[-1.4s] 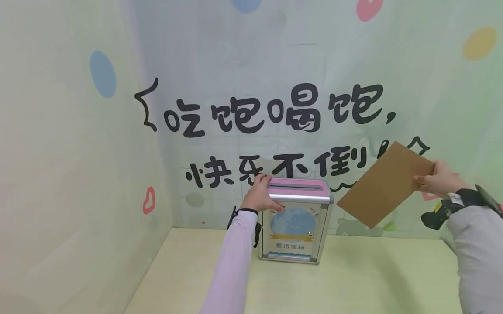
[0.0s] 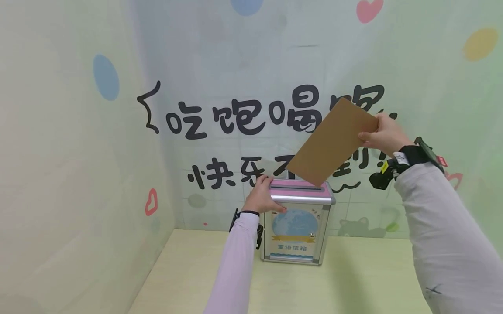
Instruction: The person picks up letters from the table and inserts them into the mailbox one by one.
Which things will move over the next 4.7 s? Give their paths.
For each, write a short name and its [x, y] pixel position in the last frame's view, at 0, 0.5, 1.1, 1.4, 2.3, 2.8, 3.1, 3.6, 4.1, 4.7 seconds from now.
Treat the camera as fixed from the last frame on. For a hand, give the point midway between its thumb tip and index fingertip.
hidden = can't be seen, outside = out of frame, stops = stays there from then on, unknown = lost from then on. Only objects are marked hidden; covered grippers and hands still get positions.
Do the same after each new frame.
brown envelope: [331, 142] [319, 151] [305, 169] [304, 163] [304, 159] [309, 155] [306, 160] [305, 160] [309, 155] hidden
right hand: [355, 132] [337, 138] [316, 149] [317, 143] [320, 135] [326, 131] [322, 138] [315, 159] [315, 163] unknown

